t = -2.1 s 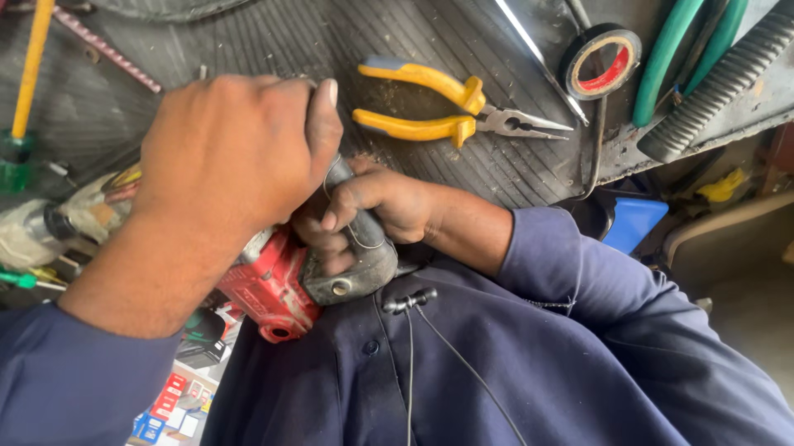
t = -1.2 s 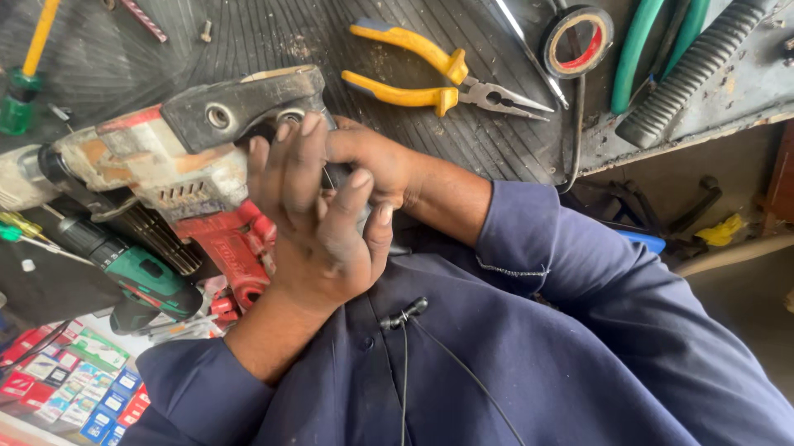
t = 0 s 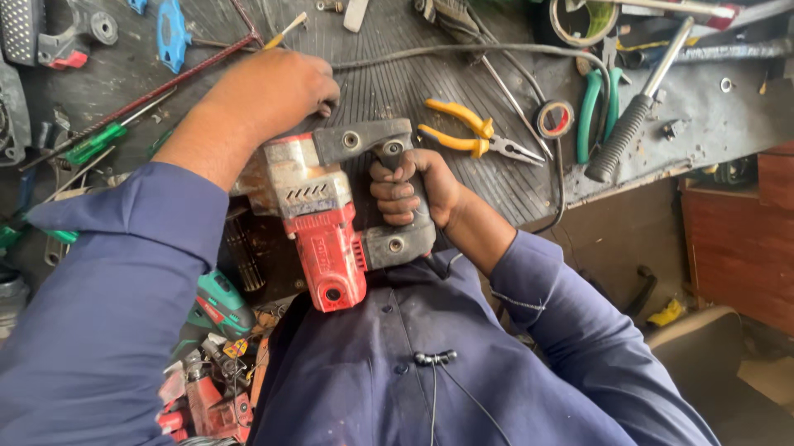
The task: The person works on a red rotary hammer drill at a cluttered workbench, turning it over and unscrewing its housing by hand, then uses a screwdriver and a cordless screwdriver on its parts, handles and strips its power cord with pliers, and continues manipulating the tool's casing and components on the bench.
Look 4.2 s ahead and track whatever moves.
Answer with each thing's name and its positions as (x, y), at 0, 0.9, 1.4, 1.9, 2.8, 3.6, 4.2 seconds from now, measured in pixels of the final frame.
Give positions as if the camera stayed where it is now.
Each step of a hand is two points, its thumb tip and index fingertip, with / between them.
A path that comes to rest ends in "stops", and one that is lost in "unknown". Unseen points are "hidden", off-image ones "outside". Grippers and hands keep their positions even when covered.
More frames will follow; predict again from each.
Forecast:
red rotary hammer drill: (306, 192) (303, 190) (310, 193) (326, 205) stops
small metal socket bolt: hidden (294, 13) hidden hidden hidden (345, 129) (344, 130)
left hand: (317, 101)/(320, 104) (300, 29)/(294, 5) (311, 115)/(299, 97) (334, 144)/(343, 123) (344, 134)/(341, 119) (345, 140)/(330, 123) (350, 138)/(328, 119)

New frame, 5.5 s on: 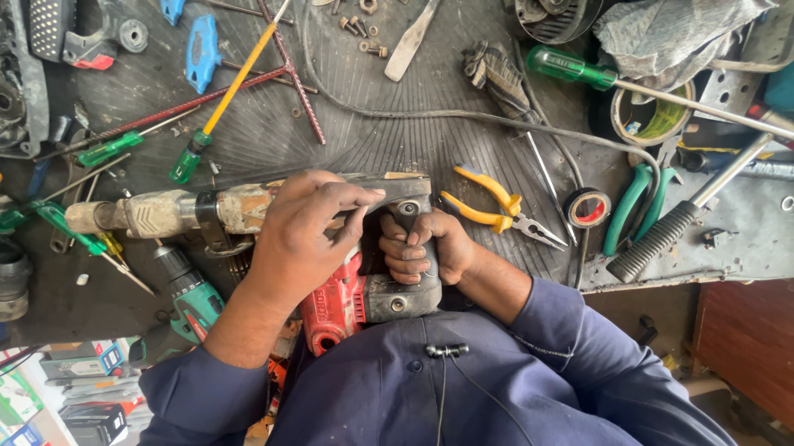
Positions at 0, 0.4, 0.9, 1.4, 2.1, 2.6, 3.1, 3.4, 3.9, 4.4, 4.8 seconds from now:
red rotary hammer drill: (335, 260) (341, 255) (340, 263) (342, 259) (338, 256) (315, 242) stops
small metal socket bolt: (373, 50) (373, 50) (373, 50) (373, 50) (373, 50) (374, 51) hidden hidden hidden (428, 374) hidden
left hand: (368, 211)/(363, 198) (367, 204)/(358, 191) (365, 203)/(358, 193) (364, 202)/(359, 194) (348, 200)/(346, 183) (363, 62)/(353, 44) (388, 114)/(380, 110) (453, 297)/(449, 281) (445, 330)/(449, 315) (422, 375)/(412, 373) (383, 404)/(379, 387)
right hand: (415, 238)/(412, 236) (414, 240)/(411, 238) (416, 239)/(411, 237) (415, 238)/(410, 237) (415, 239)/(409, 237) (413, 238)/(398, 234) (460, 262)/(457, 228) (471, 310)/(480, 287) (486, 319)/(483, 306) (437, 351)/(432, 342) (397, 395)/(400, 387)

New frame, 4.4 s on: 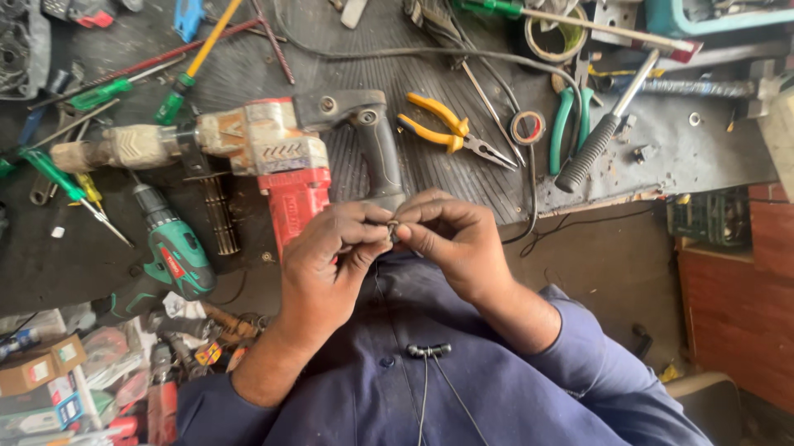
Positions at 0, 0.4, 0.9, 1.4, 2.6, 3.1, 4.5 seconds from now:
small metal socket bolt: (391, 232) hidden hidden hidden (365, 207) (367, 204) hidden
left hand: (387, 240)/(376, 231) (356, 301)/(351, 279) (345, 257)/(348, 242) (357, 216)/(360, 208) (364, 216)/(352, 203) (369, 213)/(356, 201) (366, 211)/(366, 199)
right hand: (402, 232)/(397, 227) (370, 295)/(372, 282) (374, 301)/(372, 276) (424, 249)/(427, 224) (404, 190)/(395, 192) (404, 189)/(396, 190) (407, 187)/(401, 188)

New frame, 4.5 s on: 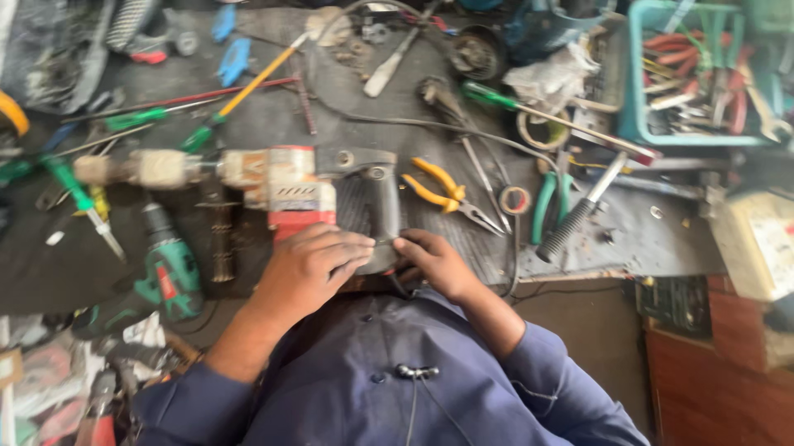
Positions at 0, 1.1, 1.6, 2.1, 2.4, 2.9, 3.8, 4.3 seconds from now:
red rotary hammer drill: (295, 193) (288, 198) (295, 202) (313, 204) stops
blue T-handle hex key: (225, 21) hidden (266, 38) (211, 47) (324, 108) (346, 125) (360, 135) (364, 128)
left hand: (365, 260)/(366, 248) (249, 38)/(244, 35) (244, 21)/(236, 22) (289, 100)/(297, 89) (343, 145)/(343, 138) (346, 155)/(347, 140) (340, 174)/(311, 110) (335, 110)/(351, 95)
right hand: (402, 242)/(395, 242) (399, 255)/(391, 245) (403, 248)/(399, 238) (411, 214)/(418, 197) (381, 171)/(385, 154) (371, 150)/(378, 133) (341, 147)/(354, 135) (353, 153)/(352, 139)

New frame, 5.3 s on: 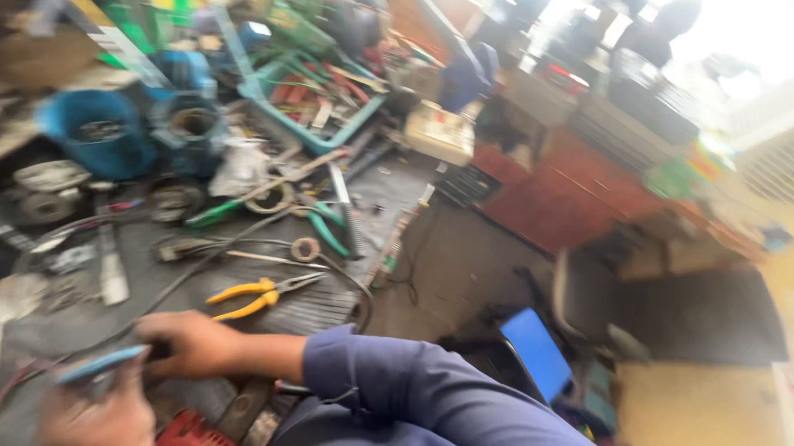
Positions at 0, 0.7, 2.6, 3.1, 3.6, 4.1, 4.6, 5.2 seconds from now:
red rotary hammer drill: (192, 419) (192, 419) (192, 419) (192, 419) (192, 419) (121, 424) (149, 408) (151, 409)
blue T-handle hex key: (102, 364) (119, 336) hidden hidden hidden hidden (135, 338) hidden
left hand: (129, 327)/(97, 344) (98, 341)/(116, 327) unknown
right hand: (134, 373)/(131, 348) (133, 357)/(118, 344) unknown

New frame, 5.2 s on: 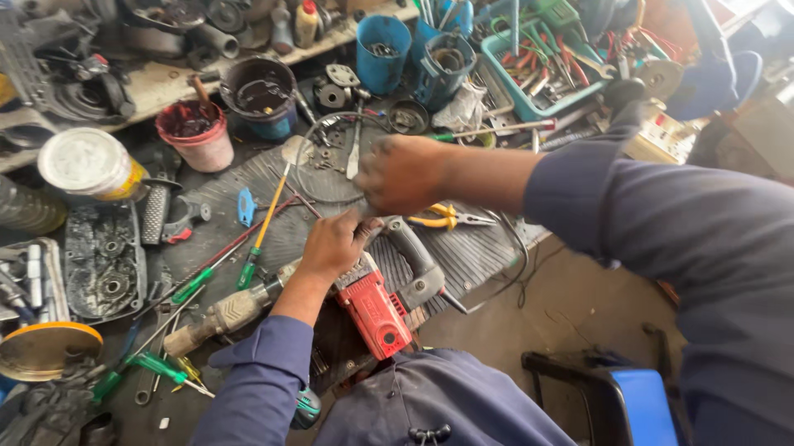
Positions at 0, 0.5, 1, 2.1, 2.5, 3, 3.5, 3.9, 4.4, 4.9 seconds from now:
red rotary hammer drill: (354, 270) (356, 273) (353, 268) (369, 257) (351, 257) (360, 267) (384, 256) (374, 264) (364, 264) (365, 262)
blue T-handle hex key: hidden hidden hidden (371, 206) (385, 276) (392, 294) (435, 273) (430, 281) (422, 287) (421, 281)
left hand: (378, 222)/(368, 219) (380, 232)/(351, 208) (362, 240)/(350, 222) (371, 215)/(379, 177) (399, 270)/(382, 251) (402, 286)/(393, 275) (455, 293)/(439, 264) (428, 278)/(421, 251) (434, 285)/(428, 280) (435, 285)/(427, 278)
right hand: (381, 220)/(386, 200) (369, 196)/(357, 196) (377, 218)/(374, 201) (432, 244)/(432, 238) (420, 299)/(412, 271) (417, 299)/(410, 285) (448, 290)/(441, 263) (429, 291)/(422, 286) (419, 294)/(421, 282) (415, 295)/(423, 281)

